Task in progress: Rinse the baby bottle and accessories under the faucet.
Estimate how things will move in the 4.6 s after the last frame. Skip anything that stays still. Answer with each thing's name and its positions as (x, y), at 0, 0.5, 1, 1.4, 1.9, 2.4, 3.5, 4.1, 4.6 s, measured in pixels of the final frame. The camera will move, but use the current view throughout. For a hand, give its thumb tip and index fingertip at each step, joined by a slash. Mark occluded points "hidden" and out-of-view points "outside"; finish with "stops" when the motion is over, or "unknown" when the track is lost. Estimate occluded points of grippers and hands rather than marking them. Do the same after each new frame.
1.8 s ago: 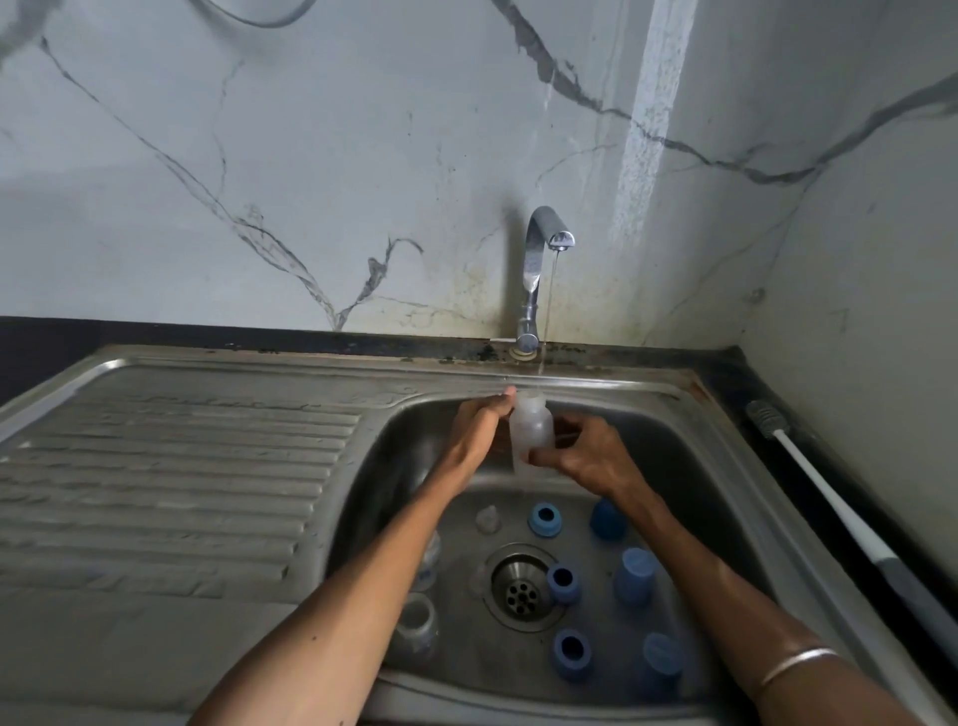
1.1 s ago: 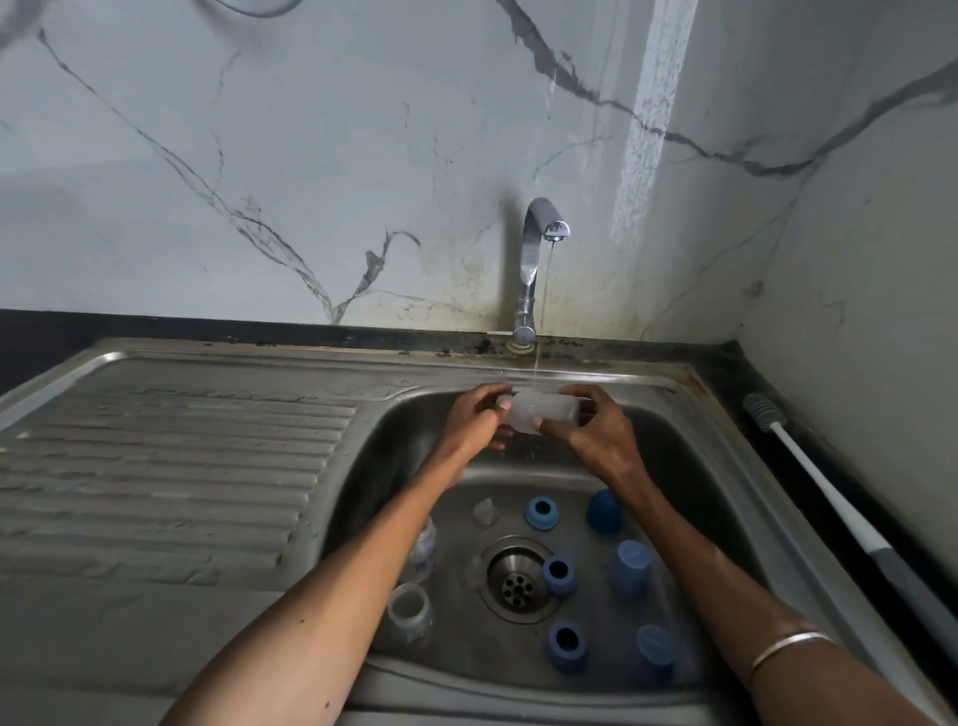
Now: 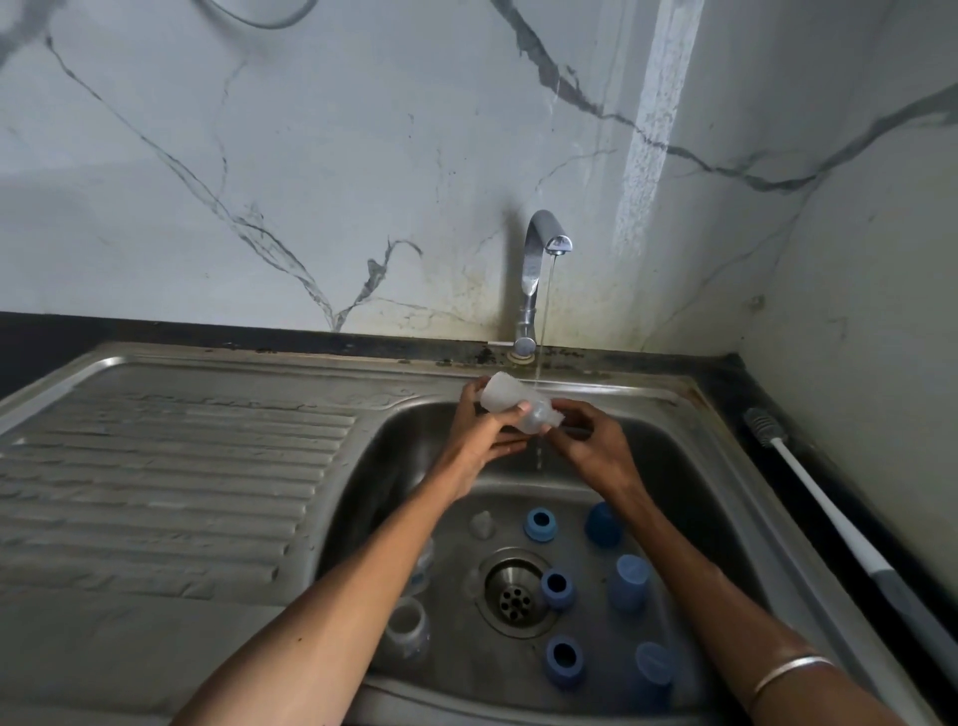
clear plastic baby bottle: (518, 403) (513, 422) (501, 430) (485, 412) (307, 380) (53, 378) (55, 387) stops
clear silicone bottle nipple: (482, 524) (482, 524) (482, 524) (482, 524) (482, 524) (482, 524) (482, 524) (482, 524) (497, 494)
left hand: (531, 414)/(502, 384) (519, 455)/(506, 402) (473, 445)/(503, 395) (494, 447)/(465, 406) (329, 404)/(301, 388) (79, 389)/(48, 392) (74, 423)/outside (359, 437)/(350, 431) (485, 502)/(497, 486)
right hand: (538, 431)/(550, 404) (538, 437)/(548, 405) (520, 463)/(521, 428) (524, 444)/(519, 402) (431, 425)/(414, 407) (332, 408)/(312, 395) (397, 418)/(378, 405) (534, 481)/(523, 471) (554, 482)/(541, 472)

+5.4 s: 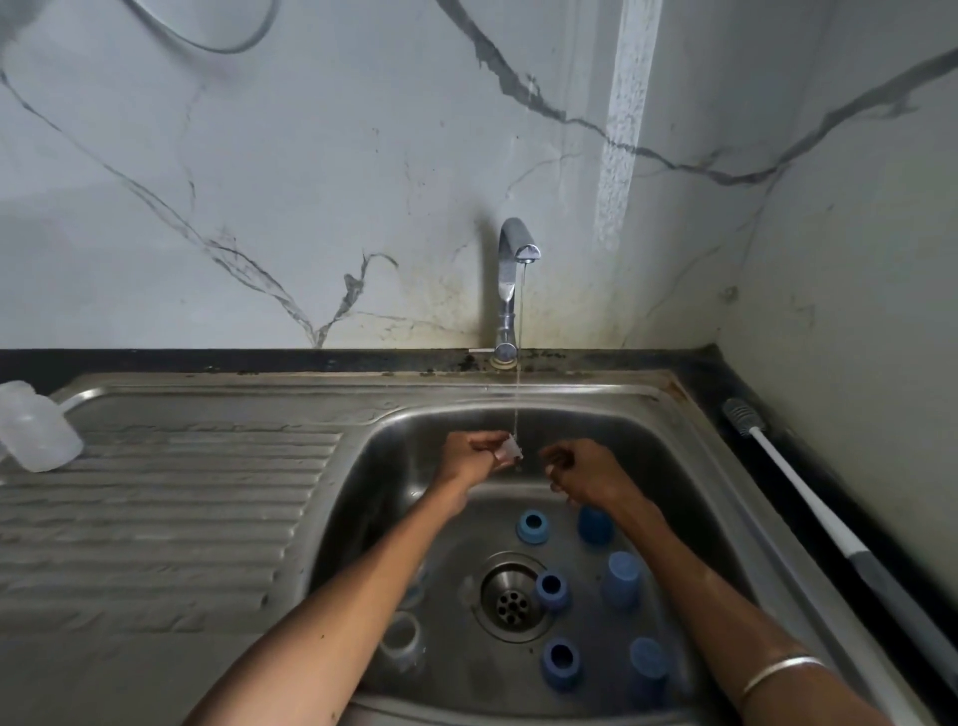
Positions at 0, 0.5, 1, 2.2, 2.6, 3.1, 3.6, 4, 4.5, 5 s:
clear silicone bottle nipple: (509, 449) (523, 436) (522, 428) (504, 423) (495, 424) (409, 412) (145, 439) (137, 447) (125, 445) (126, 447)
left hand: (505, 454)/(505, 436) (526, 450)/(526, 426) (519, 434)/(527, 431) (495, 415)/(499, 411) (497, 429)/(497, 416) (397, 406)/(399, 394) (98, 446)/(129, 429) (93, 449)/(120, 442) (71, 460)/(100, 427) (346, 438)/(363, 422)
right hand: (551, 471)/(540, 451) (530, 456)/(528, 422) (533, 445)/(528, 416) (519, 455)/(517, 411) (513, 462)/(504, 424) (515, 469)/(495, 444) (434, 452)/(408, 427) (409, 451)/(387, 427) (436, 448)/(418, 428) (542, 475)/(534, 469)

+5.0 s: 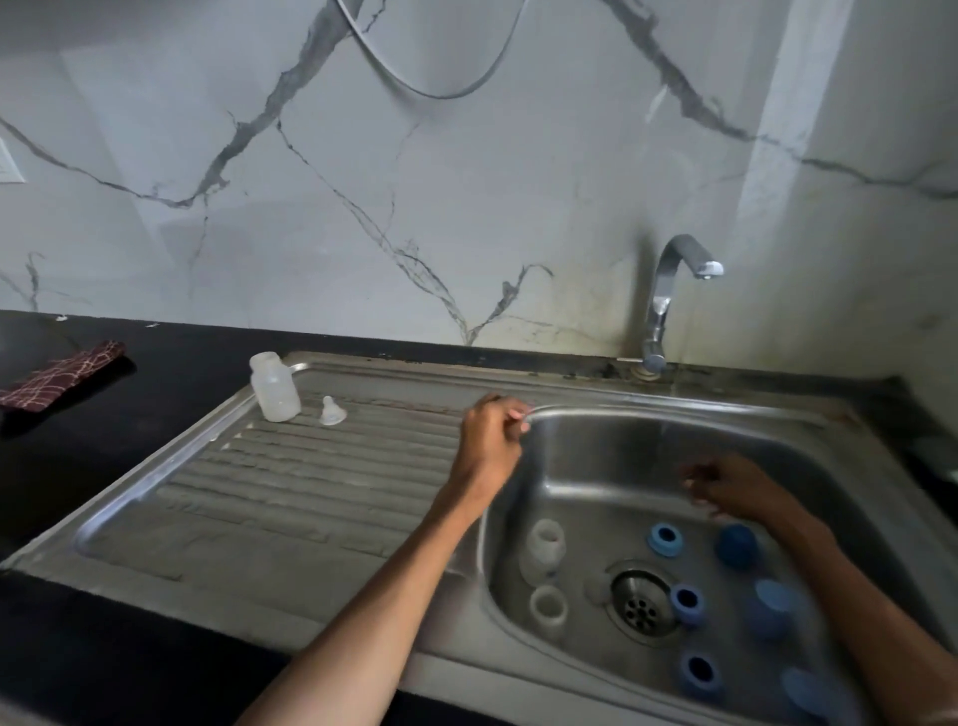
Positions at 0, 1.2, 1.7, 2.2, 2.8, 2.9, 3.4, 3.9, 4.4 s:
light blue screw ring: (665, 539) (656, 504) (668, 426) (669, 418) (664, 426) (664, 422) (655, 427) (663, 432) (674, 437)
left hand: (510, 427)/(526, 415) (625, 481)/(641, 473) (652, 435)/(667, 430) (656, 426)/(661, 426) (653, 438)/(660, 431) (652, 437)/(655, 421) (646, 432)/(661, 422) (642, 438)/(665, 431) (654, 446)/(667, 439)
right hand: (690, 489)/(682, 483) (657, 515)/(663, 494) (668, 439)/(674, 424) (664, 436)/(672, 402) (660, 435)/(670, 409) (660, 433)/(674, 403) (657, 428)/(664, 414) (653, 451)/(662, 421) (663, 456)/(676, 422)

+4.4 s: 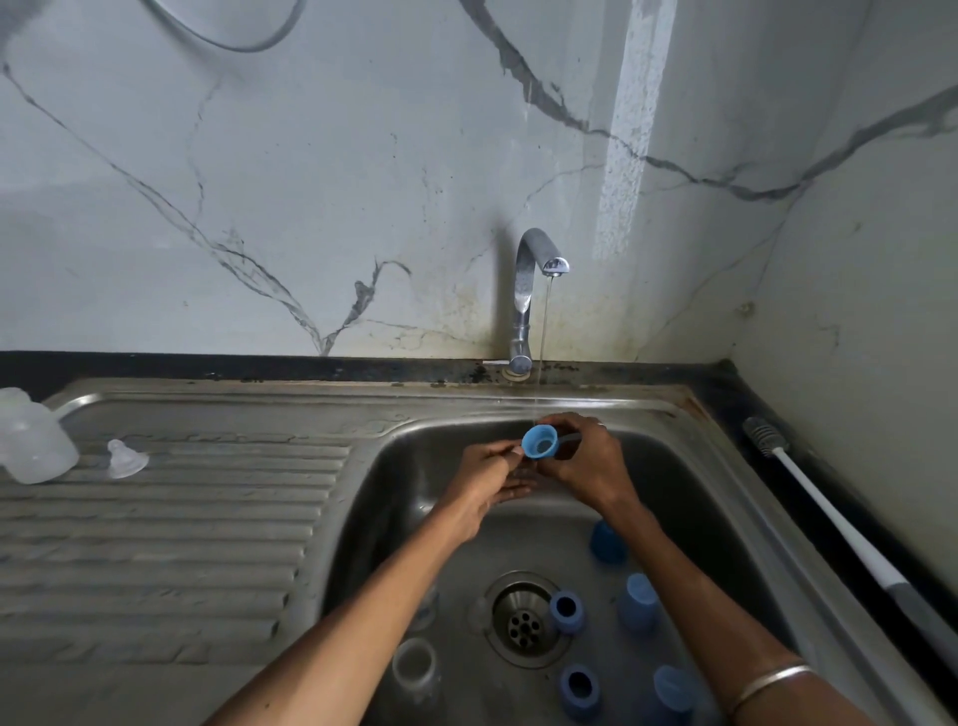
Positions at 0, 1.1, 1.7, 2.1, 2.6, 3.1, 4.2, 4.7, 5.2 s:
light blue screw ring: (540, 442) (527, 445) (498, 455) (328, 434) (193, 452) (193, 460) (200, 464) stops
blue dome bottle cap: (608, 542) (608, 542) (608, 542) (608, 542) (608, 542) (608, 542) (608, 542) (599, 545) (548, 466)
left hand: (520, 453)/(534, 444) (519, 441)/(515, 426) (516, 476)/(502, 448) (348, 449)/(329, 431) (221, 459)/(203, 458) (224, 469)/(197, 470) (538, 513)/(547, 508) (500, 505)/(508, 500) (509, 482)/(511, 453)
right hand: (530, 463)/(542, 425) (513, 449)/(522, 445) (512, 491)/(526, 444) (517, 491)/(517, 462) (517, 504)/(509, 478) (506, 505)/(497, 480) (605, 521)/(604, 504) (607, 549)/(606, 528) (554, 472)/(552, 444)

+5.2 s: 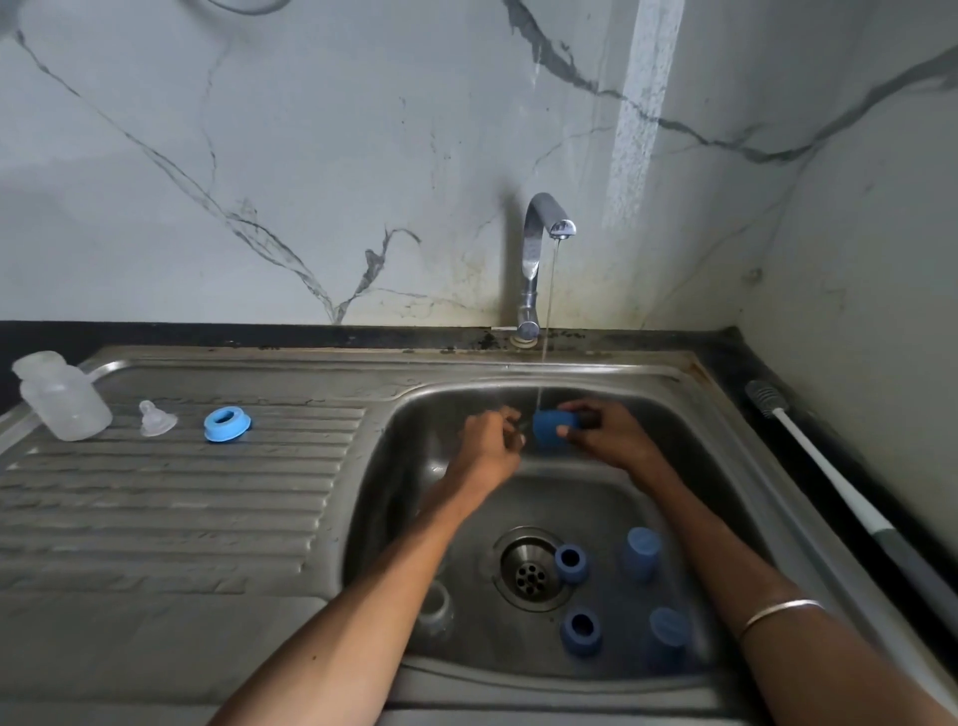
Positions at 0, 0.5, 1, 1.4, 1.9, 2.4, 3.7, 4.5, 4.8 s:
blue dome bottle cap: (554, 428) (534, 403) (539, 403) (539, 404) (542, 395) (530, 415) (525, 411) (314, 404) (288, 416)
left hand: (517, 442)/(519, 415) (531, 408)/(523, 392) (540, 418)/(524, 389) (540, 423)/(522, 384) (517, 395)/(517, 388) (502, 392)/(516, 398) (530, 421)/(521, 399) (334, 412)/(313, 390) (306, 421)/(284, 398)
right hand: (560, 432)/(559, 407) (541, 410)/(538, 387) (546, 399)/(540, 399) (540, 435)/(543, 403) (534, 421)/(548, 388) (526, 434)/(536, 402) (527, 438)/(549, 396) (457, 429)/(445, 419) (406, 438)/(396, 431)

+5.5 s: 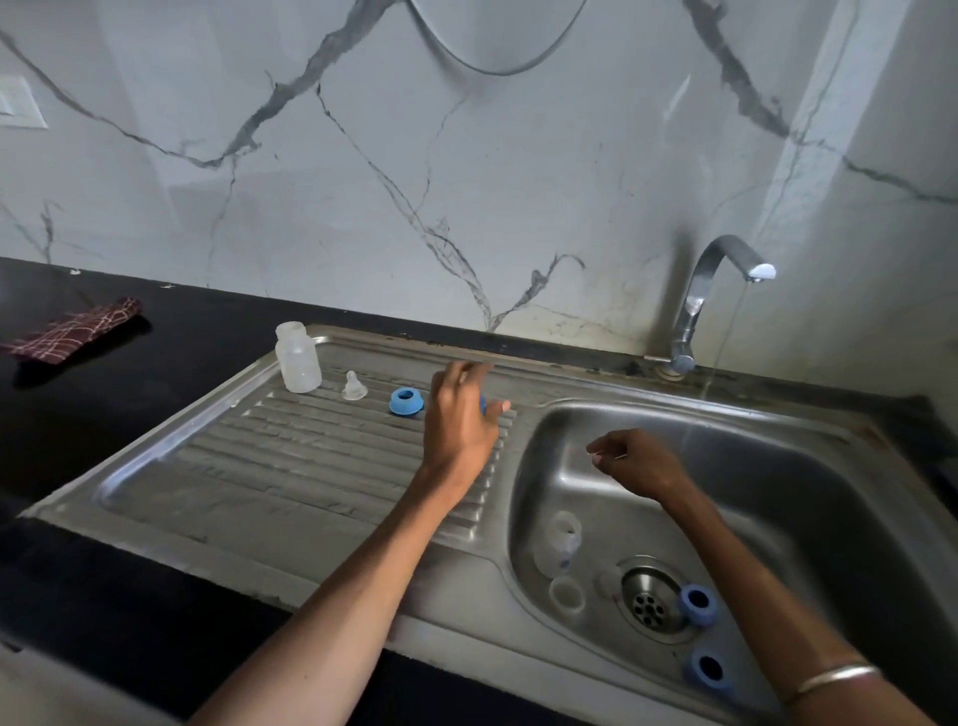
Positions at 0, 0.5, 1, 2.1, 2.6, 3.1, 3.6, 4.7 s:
clear baby bottle with blue print: (557, 542) (557, 542) (569, 536) (689, 434) (708, 439) (704, 435) (693, 430) (690, 446)
left hand: (505, 404)/(487, 365) (566, 547)/(580, 487) (572, 551)/(582, 512) (686, 423)/(677, 418) (685, 434)/(681, 427) (673, 455)/(684, 437) (681, 458)/(694, 450) (696, 458)/(687, 427)
right hand: (600, 461)/(590, 449) (698, 491)/(692, 483) (685, 506)/(676, 498) (704, 447)/(707, 431) (728, 437)/(715, 432) (698, 442)/(722, 410) (679, 444)/(697, 414) (684, 445)/(697, 422)

